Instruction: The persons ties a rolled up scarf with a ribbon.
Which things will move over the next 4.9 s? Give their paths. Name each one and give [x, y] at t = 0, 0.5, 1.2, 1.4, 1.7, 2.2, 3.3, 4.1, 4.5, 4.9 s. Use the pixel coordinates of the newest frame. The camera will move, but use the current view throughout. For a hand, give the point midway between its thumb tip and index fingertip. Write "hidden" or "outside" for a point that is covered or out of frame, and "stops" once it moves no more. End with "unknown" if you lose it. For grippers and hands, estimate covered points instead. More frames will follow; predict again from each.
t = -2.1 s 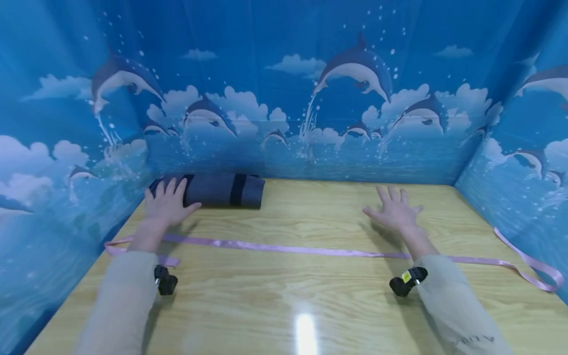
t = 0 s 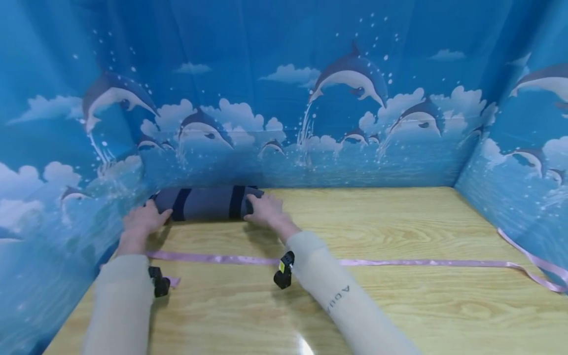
rolled grey and navy striped scarf: [207, 203] [206, 204] [207, 207] [207, 207] [209, 212] [210, 212] [224, 205] [245, 199] [256, 198] [268, 198]
left hand: [158, 207] [158, 209] [155, 212] [154, 212] [156, 213] [157, 211] [175, 201] [197, 193] [207, 191] [220, 190]
right hand: [244, 206] [245, 210] [245, 210] [245, 210] [248, 212] [250, 214] [263, 205] [285, 200] [296, 199] [308, 201]

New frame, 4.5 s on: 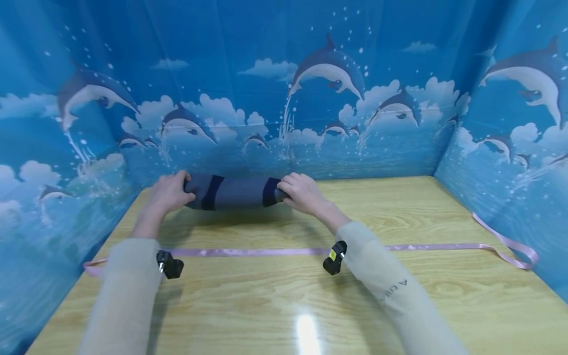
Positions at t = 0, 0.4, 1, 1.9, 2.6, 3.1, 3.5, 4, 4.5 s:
rolled grey and navy striped scarf: [240, 192] [251, 192] [266, 198] [287, 208] [293, 217] [298, 226] [303, 236] [301, 244] [299, 248]
left hand: [190, 187] [203, 185] [221, 184] [246, 186] [261, 187] [273, 188] [285, 191] [291, 196] [284, 198]
right hand: [278, 192] [290, 194] [308, 205] [327, 224] [327, 246] [322, 263] [314, 279] [302, 287] [293, 294]

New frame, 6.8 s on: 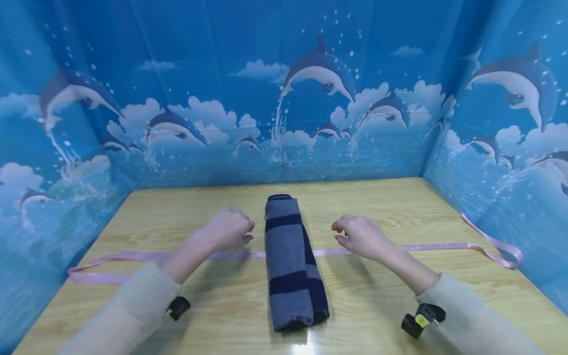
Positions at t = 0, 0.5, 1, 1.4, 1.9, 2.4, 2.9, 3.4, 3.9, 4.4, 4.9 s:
left hand: [246, 237] [243, 254] [242, 257] [240, 256] [243, 246] [237, 245] [224, 242] [214, 236] [207, 231] [210, 231] [212, 229]
right hand: [334, 236] [344, 252] [348, 252] [347, 251] [345, 244] [352, 241] [358, 235] [362, 231] [371, 225] [367, 219] [357, 211]

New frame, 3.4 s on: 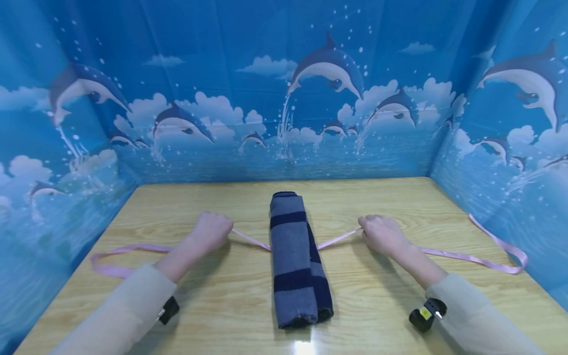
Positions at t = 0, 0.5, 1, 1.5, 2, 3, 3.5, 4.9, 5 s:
pink satin ribbon: [323, 246] [323, 245] [323, 245] [323, 248] [323, 247] [322, 244] [320, 239] [320, 232] [319, 232]
left hand: [219, 232] [212, 227] [215, 227] [218, 225] [221, 219] [248, 195] [254, 190] [280, 185] [281, 184]
right hand: [368, 230] [377, 224] [373, 219] [363, 210] [354, 203] [341, 194] [331, 194] [308, 194] [306, 194]

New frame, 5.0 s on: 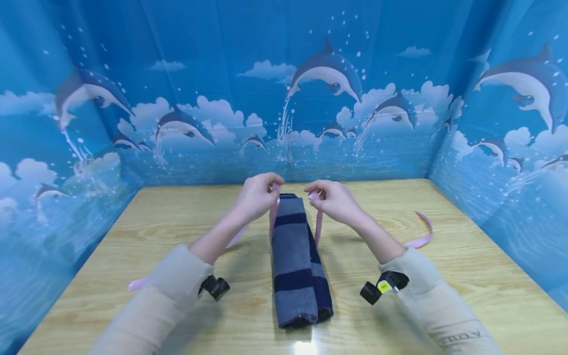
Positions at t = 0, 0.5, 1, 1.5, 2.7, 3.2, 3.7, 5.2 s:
pink satin ribbon: [319, 232] [315, 227] [309, 222] [282, 215] [294, 204] [295, 207] [293, 212] [297, 228]
left hand: [281, 185] [291, 181] [296, 182] [302, 188] [297, 195] [289, 195] [277, 205] [240, 214]
right hand: [305, 195] [298, 194] [295, 191] [291, 198] [292, 198] [300, 198] [308, 198] [348, 205]

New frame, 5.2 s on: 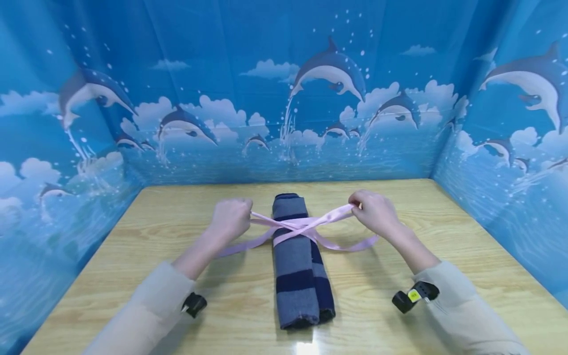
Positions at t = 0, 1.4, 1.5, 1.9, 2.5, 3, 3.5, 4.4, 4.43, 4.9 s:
left hand: [243, 214] [217, 208] [214, 208] [206, 205] [190, 205] [180, 207] [173, 209] [154, 223] stops
right hand: [351, 206] [377, 203] [379, 202] [388, 203] [397, 204] [402, 204] [409, 204] [418, 211] [418, 212] [421, 222]

